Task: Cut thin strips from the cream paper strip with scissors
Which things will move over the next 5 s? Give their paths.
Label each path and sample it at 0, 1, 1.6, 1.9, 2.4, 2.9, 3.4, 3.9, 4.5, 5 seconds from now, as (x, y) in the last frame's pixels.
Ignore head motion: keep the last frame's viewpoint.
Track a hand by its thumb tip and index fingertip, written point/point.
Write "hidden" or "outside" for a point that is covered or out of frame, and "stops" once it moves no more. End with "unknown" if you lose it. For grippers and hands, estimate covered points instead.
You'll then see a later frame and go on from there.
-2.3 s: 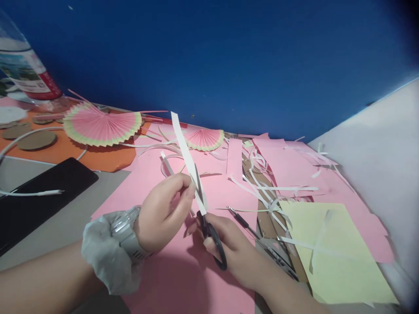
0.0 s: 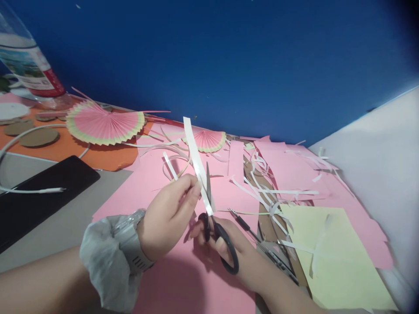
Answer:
cream paper strip: (198, 167) (196, 163) (195, 161) (195, 162) (195, 160) (195, 160) (194, 159) (192, 157) (203, 175) (206, 177)
left hand: (200, 185)/(198, 203) (196, 184)/(194, 200) (198, 183)/(195, 200) (198, 183)/(196, 200) (196, 183)/(195, 199) (195, 184)/(193, 201) (197, 184)/(194, 201) (192, 177)/(192, 189) (199, 188)/(198, 202) (200, 193)/(200, 205)
right hand: (209, 233)/(193, 243) (210, 233)/(207, 247) (207, 231)/(198, 244) (205, 231)/(198, 244) (203, 229)/(197, 244) (202, 230)/(200, 245) (200, 229)/(201, 245) (198, 236)/(196, 242) (211, 249)/(210, 250) (207, 249)/(197, 238)

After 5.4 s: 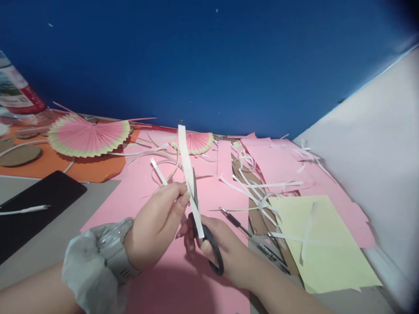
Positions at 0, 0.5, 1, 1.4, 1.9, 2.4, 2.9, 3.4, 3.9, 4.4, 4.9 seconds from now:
left hand: (188, 193)/(187, 209) (187, 193)/(187, 208) (187, 195)/(188, 211) (186, 196)/(187, 210) (189, 201)/(190, 216) (186, 209)/(191, 222) (184, 206)/(189, 221) (184, 205)/(189, 220) (183, 203)/(187, 216) stops
right hand: (200, 241)/(185, 239) (200, 241)/(186, 242) (194, 244)/(186, 243) (200, 241)/(193, 246) (204, 251)/(187, 247) (203, 258)/(185, 249) (199, 254)/(195, 249) (197, 253)/(198, 250) (193, 250)/(198, 250) (194, 244)/(199, 247) (193, 250)/(199, 247)

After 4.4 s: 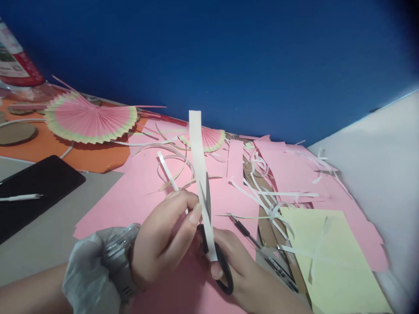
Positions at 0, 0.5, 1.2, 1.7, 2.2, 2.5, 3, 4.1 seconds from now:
cream paper strip: (202, 183) (200, 181) (198, 178) (197, 182) (192, 180) (193, 184) (193, 182) (203, 192)
left hand: (198, 209)/(201, 224) (196, 208)/(202, 223) (192, 201)/(196, 213) (190, 196)/(193, 204) (189, 194)/(191, 203) (192, 194)/(195, 203) (190, 197)/(194, 194) (193, 202)/(197, 214)
right hand: (209, 263)/(209, 259) (202, 263)/(209, 260) (202, 262)/(209, 262) (198, 266)/(203, 266) (205, 265)/(200, 266) (207, 266)/(201, 267) (198, 263)/(197, 264) (199, 280)/(199, 261)

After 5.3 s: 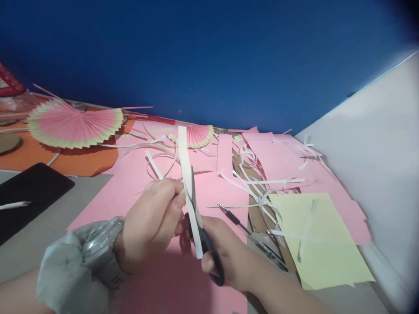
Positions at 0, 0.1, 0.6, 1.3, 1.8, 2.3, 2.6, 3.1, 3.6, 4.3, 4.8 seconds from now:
left hand: (182, 194)/(183, 211) (182, 194)/(184, 209) (183, 191)/(182, 210) (184, 192)/(185, 210) (184, 191)/(185, 209) (183, 191)/(183, 209) (184, 193)/(185, 210) (179, 187)/(181, 200) (183, 194)/(183, 208) (186, 195)/(185, 212) (187, 193)/(186, 210)

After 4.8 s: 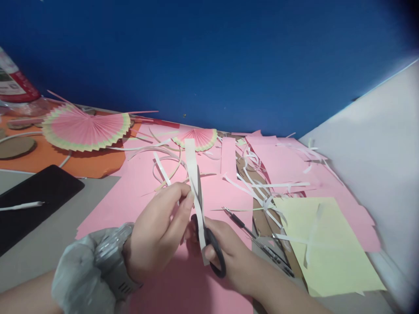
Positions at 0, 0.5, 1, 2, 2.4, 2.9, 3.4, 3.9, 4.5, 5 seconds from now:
cream paper strip: (196, 195) (196, 197) (197, 199) (198, 201) stops
left hand: (193, 196)/(193, 212) (194, 199)/(195, 215) (195, 202)/(195, 221) (195, 203)/(195, 222) (194, 203)/(194, 222) (195, 202)/(195, 221) (193, 202)/(194, 220) (193, 204)/(193, 222) stops

